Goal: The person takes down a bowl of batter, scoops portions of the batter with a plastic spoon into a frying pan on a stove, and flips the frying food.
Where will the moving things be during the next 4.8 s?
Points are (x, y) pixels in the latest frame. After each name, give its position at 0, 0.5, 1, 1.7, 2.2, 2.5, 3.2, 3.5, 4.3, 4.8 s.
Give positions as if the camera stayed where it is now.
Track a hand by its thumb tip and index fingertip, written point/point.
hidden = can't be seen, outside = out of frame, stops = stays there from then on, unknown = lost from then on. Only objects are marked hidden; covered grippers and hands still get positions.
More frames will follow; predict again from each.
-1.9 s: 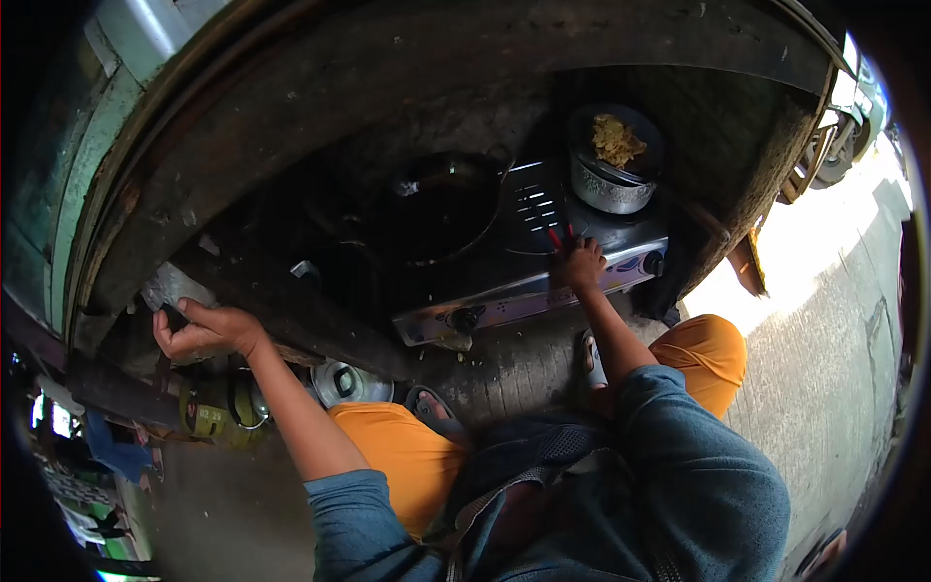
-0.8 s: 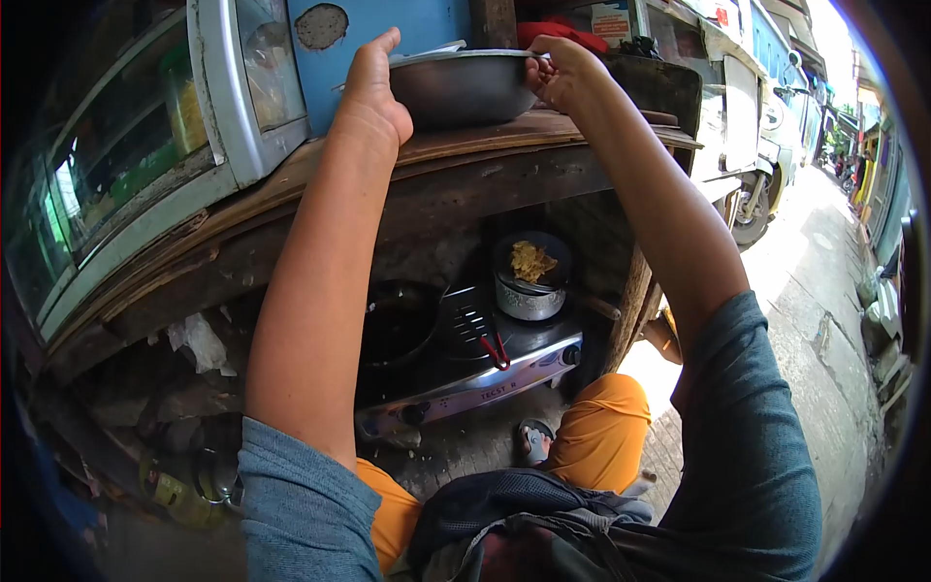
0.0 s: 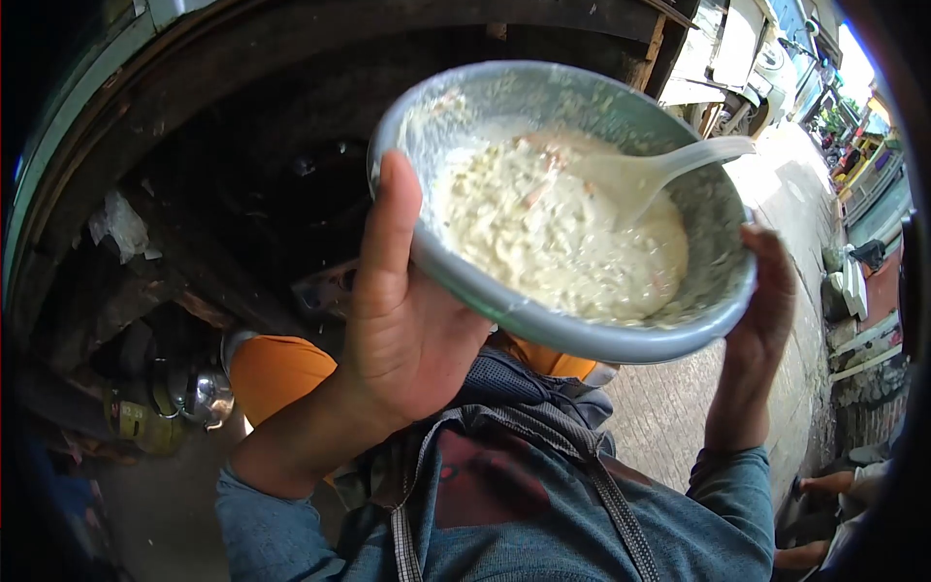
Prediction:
gray bowl of batter: (560, 212) (394, 287) (384, 280) (376, 281) (375, 282) (378, 282) (388, 287) stops
white plastic spoon: (655, 172) (449, 240) (399, 212) (354, 271) (356, 275) (380, 258) (383, 282) (389, 284) (372, 267) (373, 263)
left hand: (376, 156)/(501, 143) (324, 359)/(342, 315) (337, 349)/(344, 315) (340, 349)/(348, 312) (341, 347)/(350, 308) (344, 349)/(353, 310) (354, 355)/(357, 326) (351, 352)/(357, 324) (366, 352)/(349, 325) (362, 346)/(361, 324)
right hand: (750, 225)/(738, 211) (510, 239)/(516, 198) (449, 201)/(424, 189) (414, 263)/(399, 255) (409, 259)/(395, 253) (420, 238)/(413, 232) (414, 265)/(412, 264) (417, 266)/(417, 265) (406, 254)/(404, 254) (405, 250)/(403, 250)

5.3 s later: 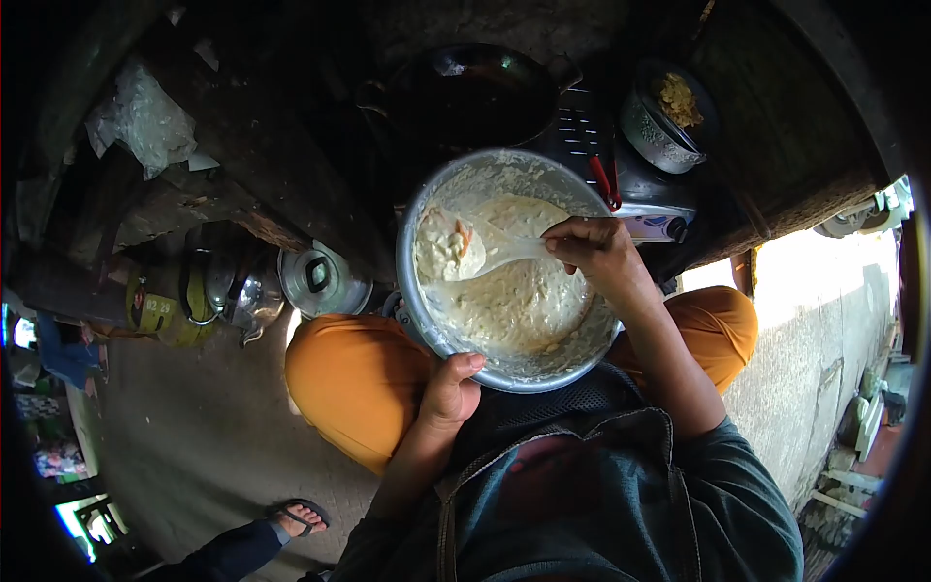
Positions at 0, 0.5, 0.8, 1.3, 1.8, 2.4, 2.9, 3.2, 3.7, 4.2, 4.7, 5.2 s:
gray bowl of batter: (512, 271) (469, 255) (459, 253) (447, 251) (445, 252) (443, 257) (441, 258) (438, 262) (451, 273) (445, 272) stops
white plastic spoon: (506, 247) (523, 177) (534, 98) (523, 105) (520, 101) (509, 95) (514, 100) (540, 76) (462, 200) (451, 286) (484, 284) (473, 298)
left hand: (471, 360)/(461, 309) (427, 354)/(423, 299) (428, 354)/(420, 300) (427, 360)/(417, 302) (425, 360)/(412, 305) (421, 364)/(409, 308) (417, 366)/(408, 311) (412, 372)/(406, 313) stops
right hand: (553, 246)/(547, 241) (573, 173)/(565, 171) (566, 96)/(564, 95) (552, 93)/(544, 88) (557, 97)/(550, 97) (545, 94)/(533, 92) (540, 93)/(536, 89) (592, 74)/(584, 69) (501, 189)/(495, 183) (550, 284)/(535, 270) (548, 285)/(542, 270) (514, 288)/(506, 276)

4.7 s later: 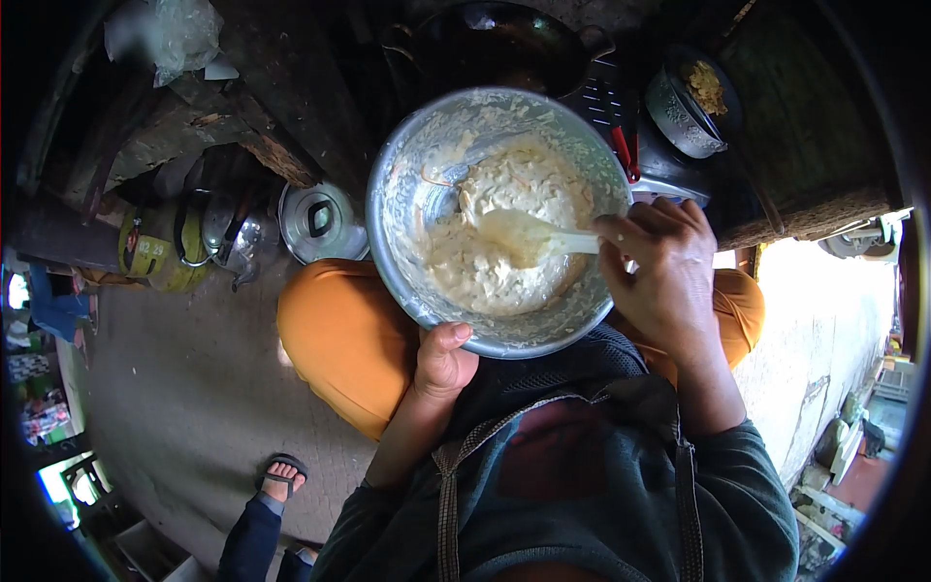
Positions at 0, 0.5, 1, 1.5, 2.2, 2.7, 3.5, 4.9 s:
gray bowl of batter: (499, 223) (500, 227) (504, 227) (507, 230) (508, 232) (504, 231) (507, 230) (482, 209)
white plastic spoon: (553, 240) (529, 255) (520, 236) (524, 223) (506, 237) (506, 214) (503, 207) (556, 58)
right hand: (618, 250)/(615, 235) (574, 250)/(566, 236) (574, 239)/(566, 225) (581, 223)/(574, 215) (557, 240)/(552, 231) (563, 225)/(555, 216) (557, 215)/(549, 210) (591, 62)/(587, 61)

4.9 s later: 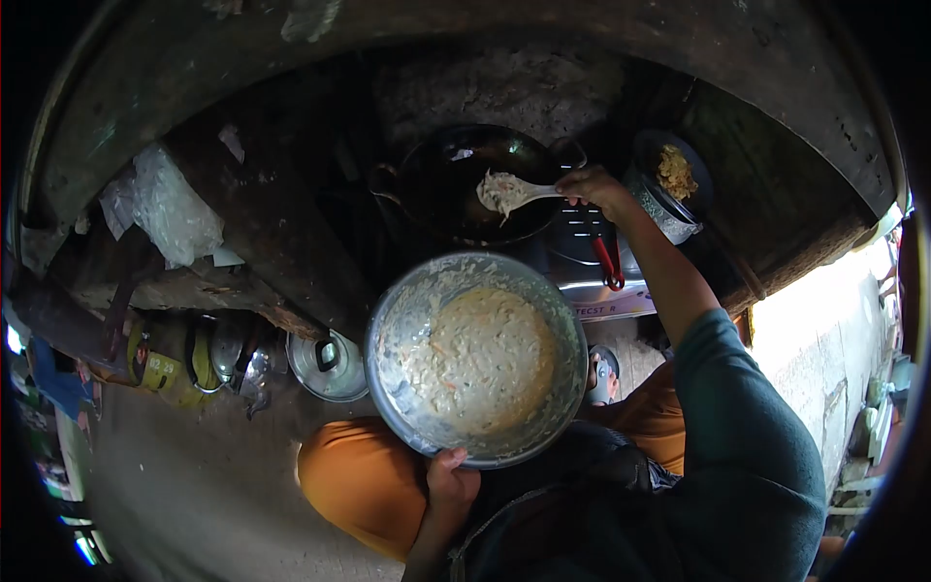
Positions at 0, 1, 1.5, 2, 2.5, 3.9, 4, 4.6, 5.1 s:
white plastic spoon: (527, 191) (521, 215) (523, 196) (510, 209) (521, 211) (473, 346) (455, 382) (526, 318) (499, 390)
right hand: (559, 189)/(555, 187) (553, 210)/(546, 207) (554, 194)/(548, 193) (536, 200)/(528, 194) (549, 201)/(545, 201) (516, 331)/(514, 330) (520, 377)/(507, 370) (576, 311)/(572, 306) (573, 391)/(567, 382)

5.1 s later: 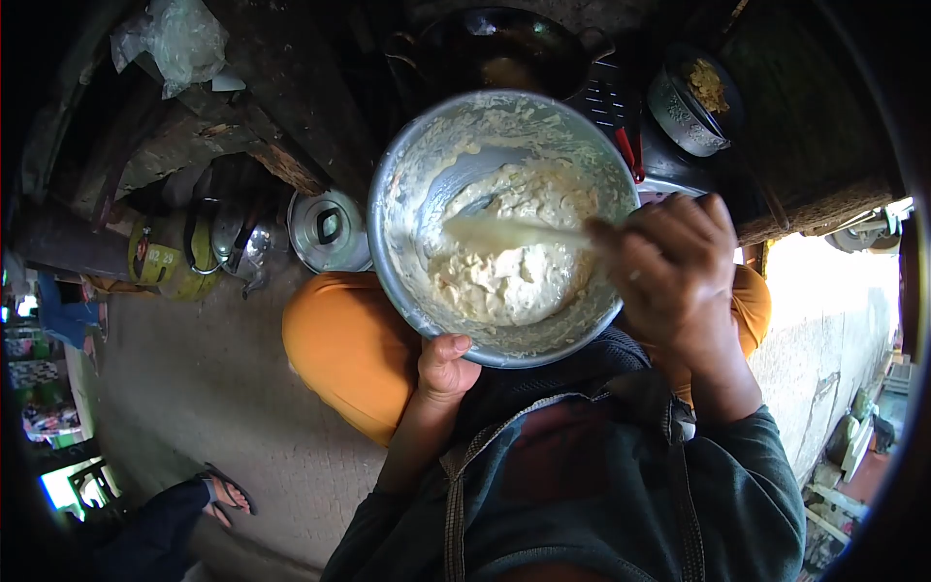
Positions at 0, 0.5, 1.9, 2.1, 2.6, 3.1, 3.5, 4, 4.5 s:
gray bowl of batter: (503, 228) (508, 232) (513, 235) (514, 236) (516, 237) (503, 220) (484, 207) (489, 212) (489, 214)
white plastic spoon: (531, 234) (532, 240) (514, 230) (512, 225) (512, 216) (544, 188) (539, 69) (531, 76) (507, 72)
right hand: (623, 249)/(618, 232) (592, 229)/(593, 231) (564, 233)/(564, 229) (563, 230)/(561, 228) (563, 222)/(558, 223) (597, 191)/(588, 191) (585, 75)/(579, 75) (558, 78)/(556, 74) (527, 72)/(525, 66)

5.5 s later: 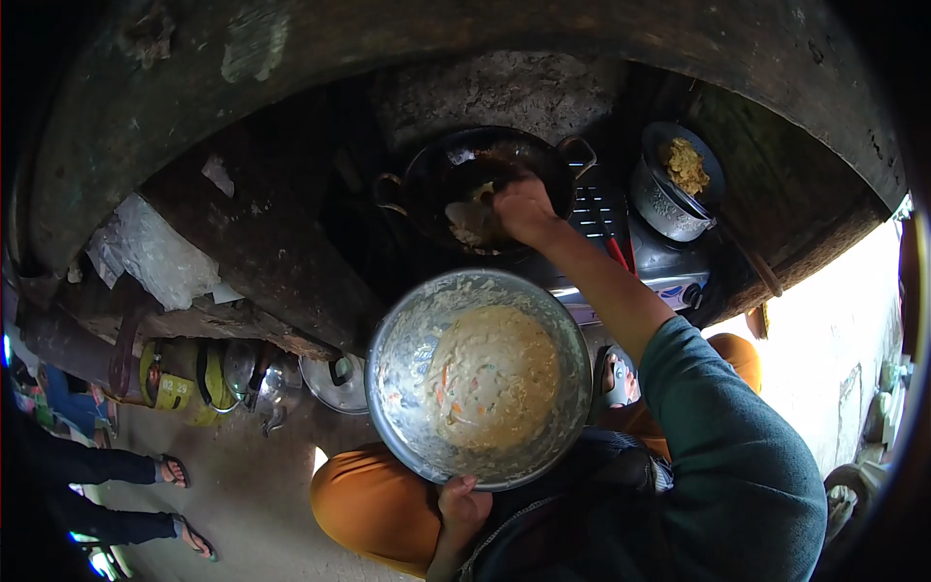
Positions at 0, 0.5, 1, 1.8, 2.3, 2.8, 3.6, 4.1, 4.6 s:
white plastic spoon: (479, 215) (481, 219) (483, 219) (520, 186) (519, 203) (526, 218) (509, 231) (521, 202) (588, 311)
right hand: (495, 202)/(492, 206) (497, 202)/(494, 200) (511, 208)/(505, 203) (545, 183)/(544, 181) (541, 186)/(534, 185) (542, 207)/(542, 205) (535, 216)/(536, 219) (547, 191)/(546, 189) (644, 305)/(637, 298)

